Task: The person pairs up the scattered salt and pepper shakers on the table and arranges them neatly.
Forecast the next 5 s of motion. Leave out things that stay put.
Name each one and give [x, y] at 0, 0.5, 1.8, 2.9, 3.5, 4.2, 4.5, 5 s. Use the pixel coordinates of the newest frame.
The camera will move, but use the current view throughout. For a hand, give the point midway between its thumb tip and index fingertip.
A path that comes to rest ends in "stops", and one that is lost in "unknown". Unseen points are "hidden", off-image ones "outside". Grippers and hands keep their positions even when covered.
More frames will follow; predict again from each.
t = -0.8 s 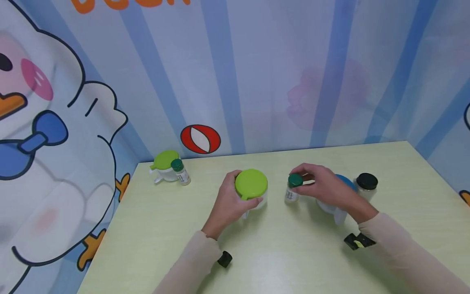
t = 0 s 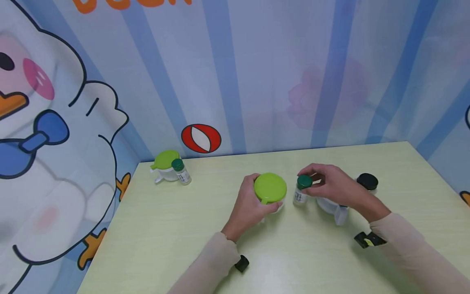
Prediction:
white seasoning pot with lime lid: [270, 194] [277, 196] [283, 198] stops
left hand: [268, 186] [274, 188] [275, 191] [280, 193] [273, 191] [248, 185] [239, 182] [216, 173]
right hand: [296, 181] [297, 183] [297, 186] [299, 186] [296, 182] [280, 179] [271, 179] [258, 179]

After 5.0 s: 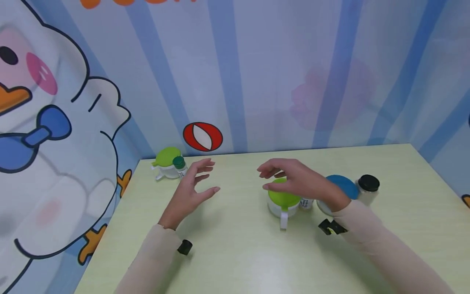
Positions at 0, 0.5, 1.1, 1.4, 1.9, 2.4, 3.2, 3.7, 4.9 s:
white seasoning pot with lime lid: [168, 163] [168, 163] [168, 163] [168, 163] [169, 163] [169, 166] [169, 170] [173, 173] [174, 174]
small shaker with dark green cap: [181, 167] [181, 167] [181, 167] [181, 167] [181, 167] [181, 167] [186, 171] [189, 177] [193, 179]
left hand: [217, 171] [194, 163] [173, 158] [168, 157] [168, 157] [169, 159] [170, 163] [174, 166] [178, 168]
right hand: [259, 178] [239, 174] [214, 175] [208, 172] [201, 170] [196, 170] [187, 162] [187, 171] [191, 172]

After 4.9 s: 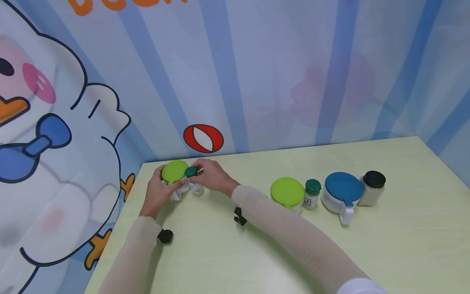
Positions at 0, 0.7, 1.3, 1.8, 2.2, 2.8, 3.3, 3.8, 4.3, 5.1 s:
white seasoning pot with lime lid: [176, 176] [176, 177] [181, 180] [187, 180] [192, 181] [199, 186] [205, 189] [212, 192] [222, 198] [235, 203]
small shaker with dark green cap: [195, 180] [198, 180] [210, 183] [223, 186] [234, 186] [243, 190] [250, 190] [252, 193] [256, 196] [259, 198]
left hand: [180, 170] [179, 170] [183, 173] [190, 173] [195, 174] [201, 179] [206, 181] [214, 186] [222, 190] [235, 195]
right hand: [192, 174] [196, 175] [207, 178] [220, 181] [230, 183] [239, 185] [245, 184] [247, 187] [250, 188] [253, 190]

